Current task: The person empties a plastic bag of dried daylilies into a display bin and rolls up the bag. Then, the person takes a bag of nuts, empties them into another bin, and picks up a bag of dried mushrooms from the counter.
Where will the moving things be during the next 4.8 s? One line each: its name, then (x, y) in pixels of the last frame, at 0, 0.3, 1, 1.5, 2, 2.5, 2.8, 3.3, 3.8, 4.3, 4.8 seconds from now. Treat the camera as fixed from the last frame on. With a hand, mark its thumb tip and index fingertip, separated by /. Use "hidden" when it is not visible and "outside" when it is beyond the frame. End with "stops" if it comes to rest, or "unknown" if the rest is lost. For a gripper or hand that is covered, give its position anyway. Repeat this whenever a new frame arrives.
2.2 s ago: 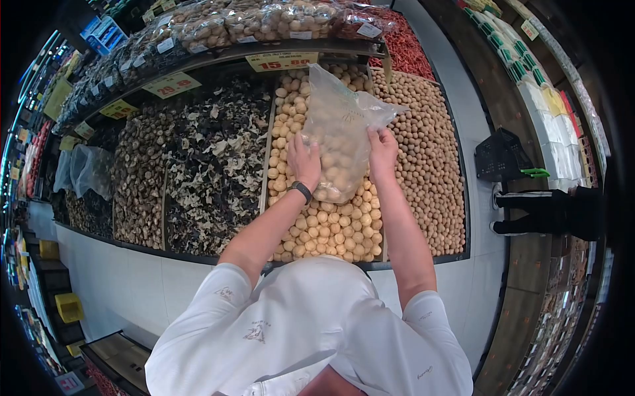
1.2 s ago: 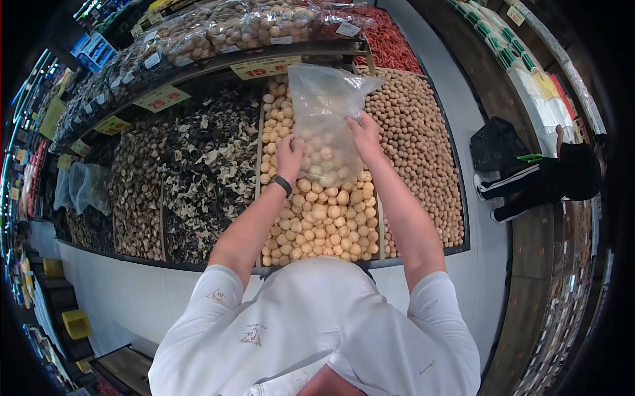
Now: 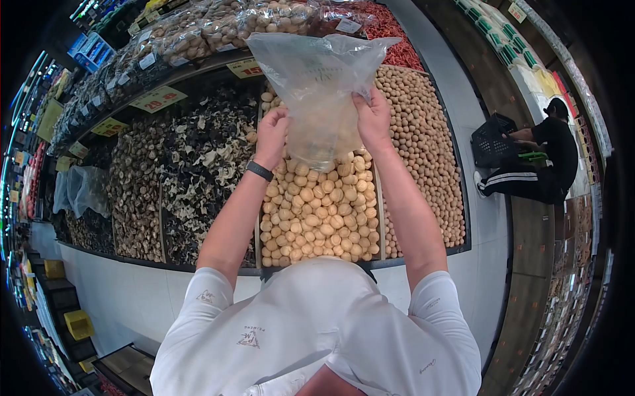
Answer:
clear plastic walnut bag with green print: (321, 97) (306, 118) (255, 218) (408, 201) (410, 209) (409, 198) (409, 201) (415, 206) (325, 241) (302, 238) (273, 253)
light tan walnut: (251, 138) (251, 138) (251, 138) (251, 138) (269, 130) (287, 123) hidden hidden hidden hidden hidden
left hand: (287, 117)/(291, 116) (286, 143)/(283, 123) (270, 225)/(274, 210) (253, 163)/(249, 157) (254, 133)/(256, 129) (291, 135)/(287, 122) (284, 136)/(282, 124) (281, 159)/(279, 147) (333, 255)/(329, 213) (306, 240)/(308, 222) (255, 239)/(258, 230)
right hand: (354, 93)/(350, 84) (340, 123)/(334, 108) (284, 246)/(268, 217) (421, 211)/(417, 201) (421, 219)/(421, 210) (417, 208)/(417, 198) (417, 212)/(419, 203) (424, 218)/(427, 207) (330, 258)/(336, 249) (304, 258)/(305, 233) (345, 242)/(367, 216)

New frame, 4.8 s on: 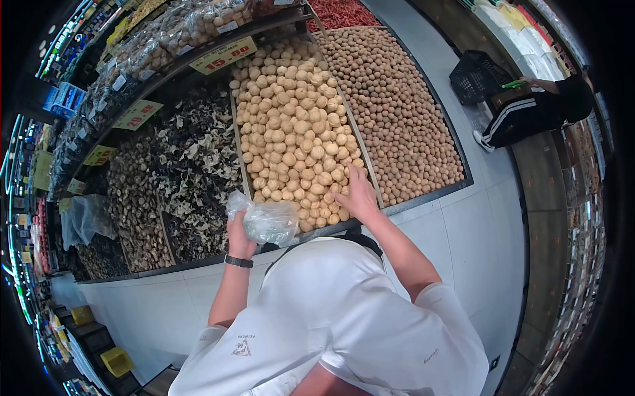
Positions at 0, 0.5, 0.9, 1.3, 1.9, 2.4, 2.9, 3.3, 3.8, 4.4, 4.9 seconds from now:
light tan walnut: hidden hidden (326, 142) (331, 118) (320, 105) hidden hidden hidden hidden hidden hidden
right hand: (335, 194)/(350, 163) (319, 178)/(337, 143) (325, 151)/(329, 133) (324, 122)/(329, 111) (315, 113)/(317, 98) (303, 109)/(299, 95) (341, 174)/(345, 157) (331, 181)/(333, 164) (285, 131)/(290, 112) (316, 180)/(318, 169) (312, 192)/(319, 175)

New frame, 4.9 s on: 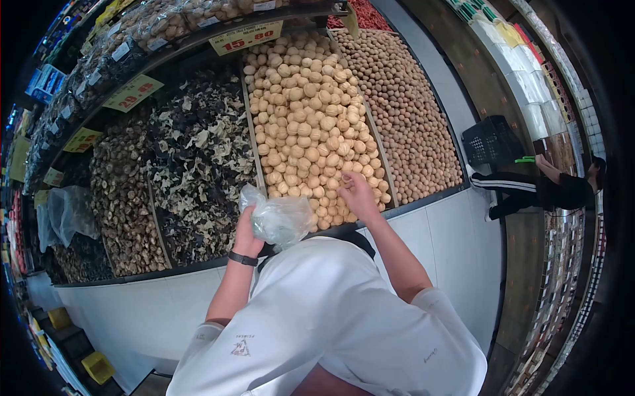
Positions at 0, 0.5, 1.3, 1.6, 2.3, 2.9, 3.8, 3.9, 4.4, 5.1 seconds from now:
clear plastic walnut bag with green print: (278, 218) (264, 223) (266, 220) (272, 221) (277, 227) (272, 229) (265, 233) (266, 232) (262, 232) (236, 238)
left hand: (255, 206)/(264, 202) (241, 210)/(251, 207) (244, 210)/(253, 206) (249, 213)/(259, 207) (253, 220)/(263, 213) unknown
right hand: (339, 189)/(345, 173) (325, 183)/(336, 154) (327, 192)/(317, 174) (320, 206)/(308, 199) (318, 192)/(311, 177) (326, 172)/(325, 154) (295, 225)/(293, 210) (292, 228)/(288, 209) (280, 173)/(275, 155) (241, 112)/(239, 104)

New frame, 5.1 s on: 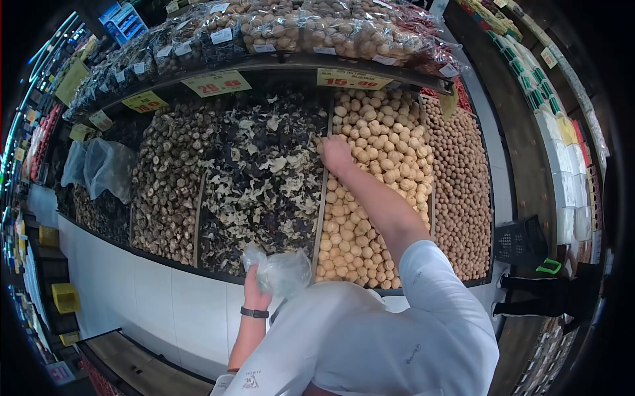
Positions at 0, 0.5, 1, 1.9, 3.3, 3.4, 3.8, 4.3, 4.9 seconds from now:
clear plastic walnut bag with green print: (279, 271) (294, 263) (307, 264) (309, 270) (372, 292) (374, 298) (389, 308) (350, 325) (307, 360)
light tan walnut: (320, 147) (351, 163) (365, 187) hidden hidden hidden hidden hidden hidden
left hand: (257, 264)/(265, 259) (272, 250)/(282, 246) (287, 250)/(298, 248) (289, 257)/(300, 253) (369, 284)/(377, 278) (371, 287)/(377, 280) (385, 297)/(389, 289) (348, 314)/(361, 308) (304, 353)/(322, 347)
right hand: (323, 153)/(324, 144) (344, 174)/(350, 151) (359, 198)/(362, 177) (394, 213)/(396, 199) (378, 303)/(382, 288) (378, 316)/(382, 294) (391, 321)/(393, 306) (355, 335)/(358, 334) (311, 369)/(316, 367)

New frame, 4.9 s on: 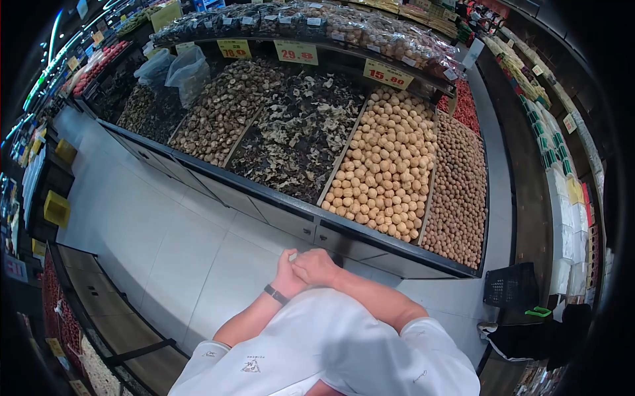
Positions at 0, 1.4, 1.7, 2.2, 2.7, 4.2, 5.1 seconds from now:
clear plastic walnut bag with green print: (295, 257) hidden (273, 212) (203, 196) (142, 206) (117, 150) (97, 164)
clear plastic bag of dried mushrooms: (189, 74) (189, 74) (189, 74) (189, 74) (189, 74) (179, 72) (110, 107)
left hand: (295, 249)/(313, 252) (387, 118)/(358, 137) (274, 114)/(265, 132) (183, 201)/(187, 204) (144, 200)/(142, 195) (117, 145)/(121, 146) (95, 160)/(100, 161)
right hand: (295, 267)/(301, 268) (281, 203)/(286, 207) (263, 200)/(270, 203) (194, 184)/(203, 191) (139, 196)/(141, 204) (184, 65)/(185, 65) (115, 89)/(118, 87)

